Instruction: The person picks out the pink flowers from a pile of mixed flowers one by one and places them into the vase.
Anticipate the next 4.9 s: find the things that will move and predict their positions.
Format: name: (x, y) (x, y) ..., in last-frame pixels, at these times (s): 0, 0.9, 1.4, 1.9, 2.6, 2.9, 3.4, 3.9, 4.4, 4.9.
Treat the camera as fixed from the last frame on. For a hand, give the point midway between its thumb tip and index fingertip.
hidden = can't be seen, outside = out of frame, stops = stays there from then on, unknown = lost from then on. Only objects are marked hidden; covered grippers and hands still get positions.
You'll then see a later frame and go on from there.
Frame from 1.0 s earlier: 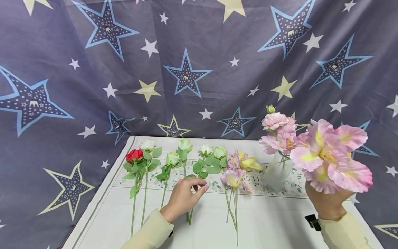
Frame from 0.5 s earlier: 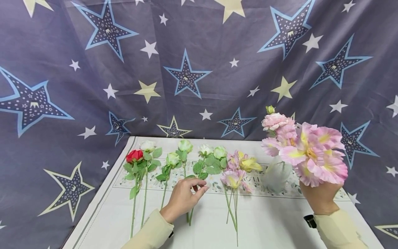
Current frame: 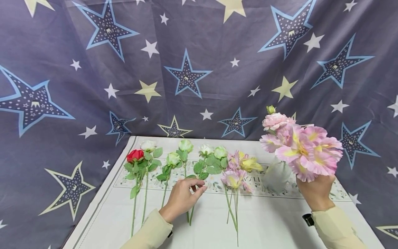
left hand: (201, 185) (202, 186) (203, 186) (203, 186) (203, 186) (203, 186) (204, 187) (205, 188) (209, 190) (216, 193)
right hand: (299, 152) (294, 153) (291, 150) (290, 149) (288, 162) (283, 170) (273, 176) (265, 181) (262, 186) (260, 190)

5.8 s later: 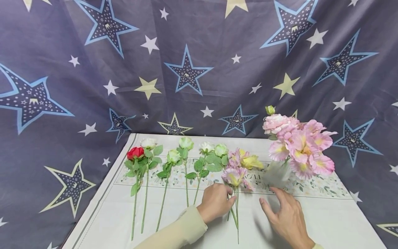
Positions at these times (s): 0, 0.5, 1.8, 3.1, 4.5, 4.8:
pink and yellow iris flower: (236, 177) (236, 177) (236, 166) (240, 164) (242, 173) (245, 173)
left hand: (229, 195) (231, 198) (230, 189) (233, 182) (235, 186) (237, 186)
right hand: (260, 193) (261, 193) (259, 192) (240, 190) stops

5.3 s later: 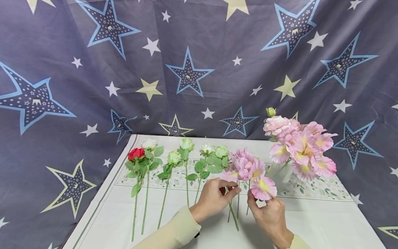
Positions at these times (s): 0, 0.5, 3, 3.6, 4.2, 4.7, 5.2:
pink and yellow iris flower: (251, 174) (259, 173) hidden hidden (308, 153) (305, 150) (302, 149)
left hand: (234, 187) (222, 184) (203, 187) stops

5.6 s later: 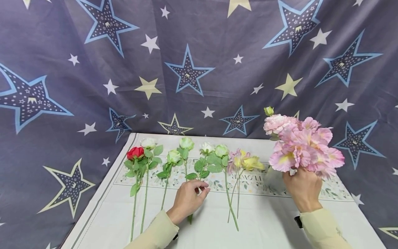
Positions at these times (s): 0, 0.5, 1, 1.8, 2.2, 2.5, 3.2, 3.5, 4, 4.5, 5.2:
left hand: (204, 187) (205, 187) (205, 187) (205, 188) (208, 187) (214, 185) (227, 182) (232, 181) (234, 182) (235, 181) (230, 180)
right hand: (285, 163) (284, 167) (276, 173) (260, 184) (256, 192) (255, 195) (256, 200) stops

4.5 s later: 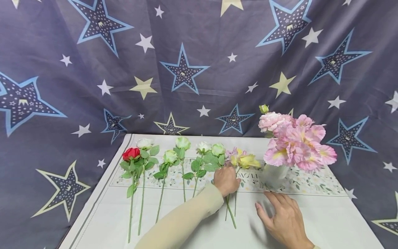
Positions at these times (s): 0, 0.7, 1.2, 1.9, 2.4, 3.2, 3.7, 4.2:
pink and yellow iris flower: (235, 156) (235, 154) (233, 146) (230, 141) (229, 139) (232, 147) (240, 156) (245, 164)
left hand: (231, 179) (227, 178) (225, 174) (224, 170) (223, 169) (224, 178) (228, 183) (230, 186)
right hand: (255, 197) (254, 197) (253, 197) (252, 196) (251, 195) (244, 185) (236, 180) (234, 181)

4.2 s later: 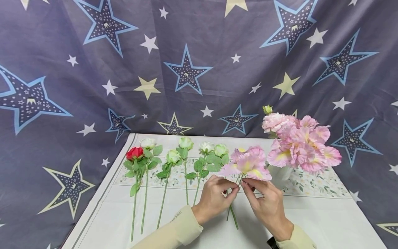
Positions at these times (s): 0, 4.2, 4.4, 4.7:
pink and yellow iris flower: (248, 165) hidden (312, 153) (309, 151)
left hand: (233, 187) (209, 178) stops

